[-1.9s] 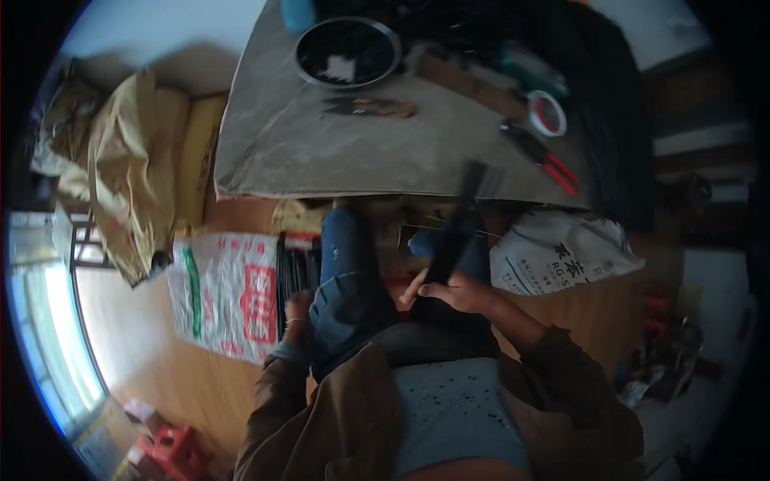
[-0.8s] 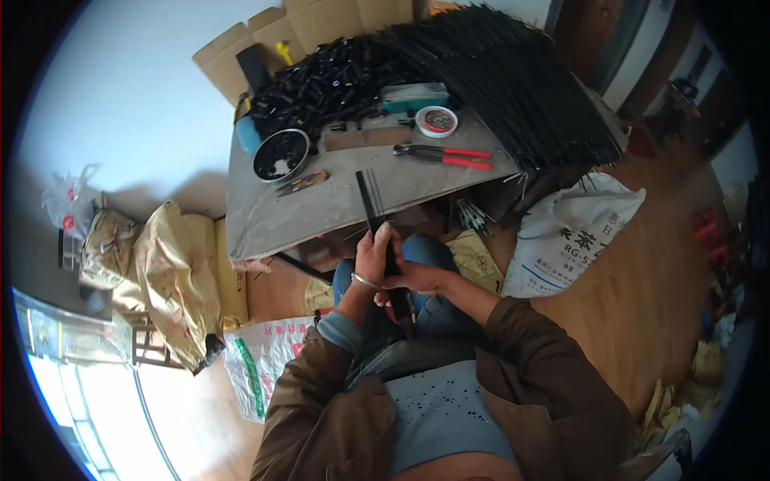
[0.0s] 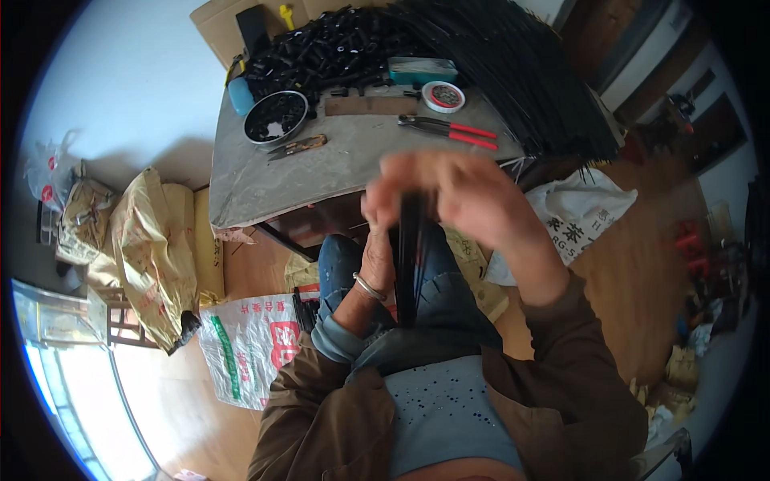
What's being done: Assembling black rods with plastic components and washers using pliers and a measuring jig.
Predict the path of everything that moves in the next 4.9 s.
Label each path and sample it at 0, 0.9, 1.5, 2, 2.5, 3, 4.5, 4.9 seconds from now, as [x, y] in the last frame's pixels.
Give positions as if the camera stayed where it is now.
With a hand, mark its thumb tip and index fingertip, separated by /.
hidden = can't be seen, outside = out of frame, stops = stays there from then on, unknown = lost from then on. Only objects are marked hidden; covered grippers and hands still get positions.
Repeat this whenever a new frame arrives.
bundle of black rods: [409, 255] [398, 277] [405, 260] [410, 260] [412, 251] [416, 253] [378, 275] [379, 274]
left hand: [400, 217]/[416, 229] [404, 234]/[407, 229] [405, 227]/[411, 216] [403, 235]/[413, 220] [352, 74]/[351, 71] [353, 98]/[364, 92] [341, 214]/[346, 203] [342, 211]/[344, 200]
right hand: [461, 172]/[395, 188] [416, 218]/[419, 216] [440, 215]/[439, 207] [398, 247]/[382, 245] [401, 229]/[386, 229] [406, 232]/[392, 231] [368, 246]/[363, 253] [370, 245]/[364, 253]

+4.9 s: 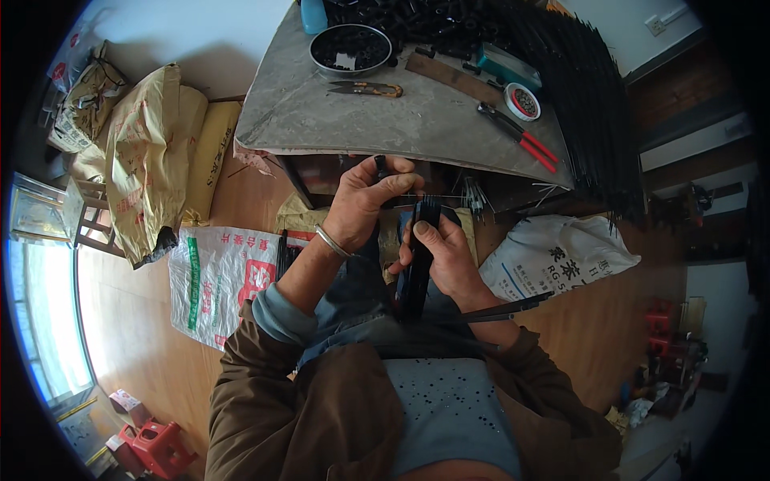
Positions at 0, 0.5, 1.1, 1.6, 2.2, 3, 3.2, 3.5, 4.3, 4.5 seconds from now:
black plastic sleeve: [381, 166] [378, 164] [380, 163] [375, 181] [374, 190] [378, 192] [384, 193] [382, 201] [422, 158] [427, 157]
left hand: [405, 177]/[409, 166] [403, 173]/[406, 166] [411, 173]/[410, 169] [401, 183]/[405, 178] [407, 206]/[408, 193] [401, 202]/[401, 192] [402, 205]/[402, 193] [408, 206]/[410, 199] [436, 162]/[446, 155] [434, 163]/[442, 152]
right hand: [420, 223]/[407, 229] [420, 218]/[407, 226] [419, 217]/[408, 224] [422, 215]/[412, 223] [415, 222]/[414, 216] [406, 225]/[395, 234] [408, 227]/[393, 236] [416, 228]/[404, 228] [414, 219]/[416, 213] [418, 217]/[419, 214]

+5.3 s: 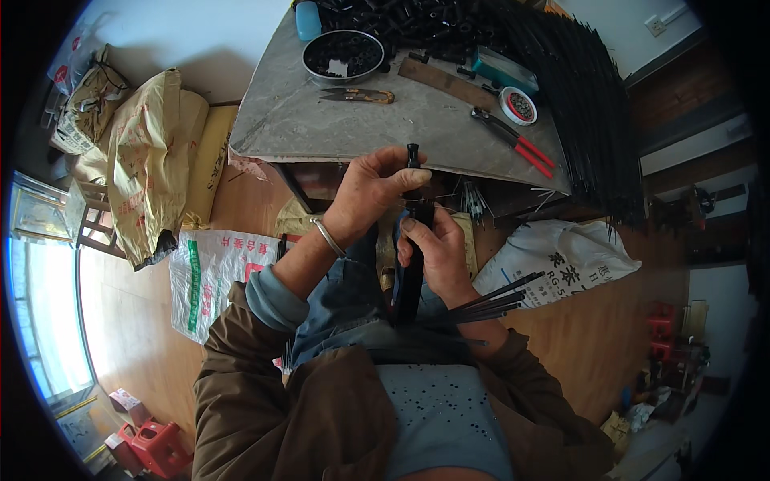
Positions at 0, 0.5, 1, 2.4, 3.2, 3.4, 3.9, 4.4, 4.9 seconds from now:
bundle of black rods: [411, 265] [413, 266] [418, 264] [420, 273] [427, 271] [425, 264] [411, 217] [396, 219] [392, 222]
black plastic sleeve: [413, 165] [408, 174] [408, 175] [408, 181] [421, 183] [430, 174] [436, 150] [420, 151] [404, 154]
left hand: [422, 173]/[427, 158] [409, 160]/[422, 168] [410, 200]/[411, 191] [411, 226]/[418, 203] [417, 231]/[426, 204] [406, 207]/[408, 183] [437, 181]/[435, 168] [417, 186]/[416, 171] [404, 189]/[400, 176]
right hand: [407, 221]/[409, 219] [409, 222]/[406, 225] [411, 222]/[403, 220] [410, 249]/[398, 241] [425, 238]/[407, 227] [426, 227]/[410, 218] [422, 189]/[423, 176] [410, 206]/[417, 213] [399, 210]/[399, 219]

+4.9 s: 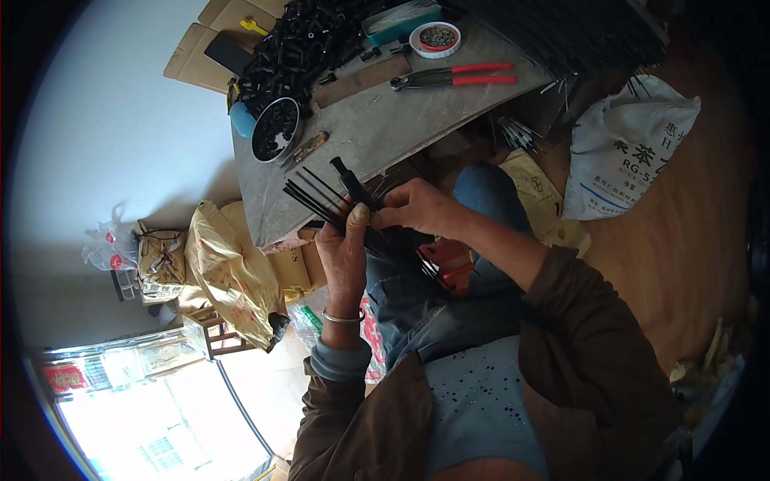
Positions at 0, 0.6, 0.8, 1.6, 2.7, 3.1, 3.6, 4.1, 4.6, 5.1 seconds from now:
bundle of black rods: [375, 238] [382, 234] [383, 234] [384, 240] [388, 238] [391, 237] [385, 235] [386, 232] [384, 236] [383, 228]
black plastic sleeve: [348, 179] [353, 174] [356, 175] [357, 181] [365, 178] [370, 177] [365, 174] [366, 172] [359, 174] [360, 175]
left hand: [363, 209]/[359, 197] [369, 199]/[369, 181] [371, 202]/[369, 188] [366, 208]/[377, 191] [362, 198]/[395, 191] [369, 199]/[403, 191] [359, 195]/[394, 188] [364, 197]/[395, 192] [358, 198]/[386, 192] [368, 202]/[382, 178]
right hand: [372, 226]/[388, 228] [379, 223]/[395, 221] [380, 221]/[389, 217] [380, 226]/[401, 216] [385, 223]/[383, 199] [391, 223]/[391, 200] [386, 224]/[389, 201] [384, 220]/[386, 196] [394, 202]/[398, 203] [406, 195]/[405, 205]

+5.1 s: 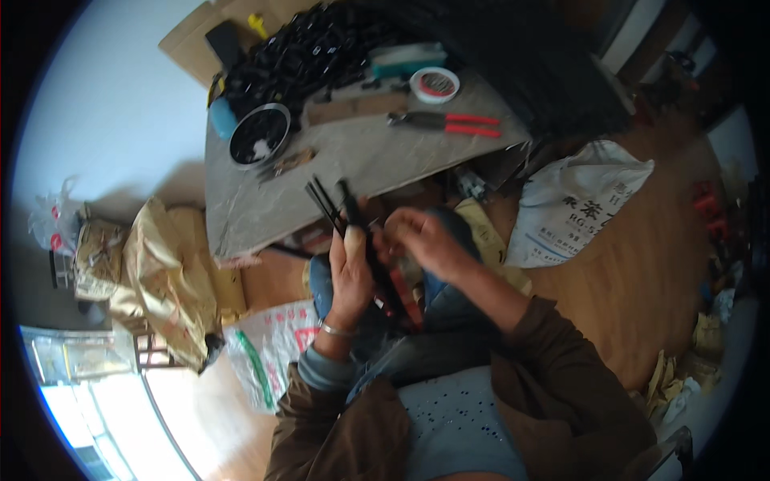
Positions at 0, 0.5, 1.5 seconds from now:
red-handled pliers: [444, 123] [439, 121] [439, 222]
left hand: [355, 226]/[367, 206] [344, 218]/[367, 226] [345, 215]/[367, 219]
right hand: [387, 225]/[383, 235] [449, 132]/[460, 124] [460, 222]/[460, 208]

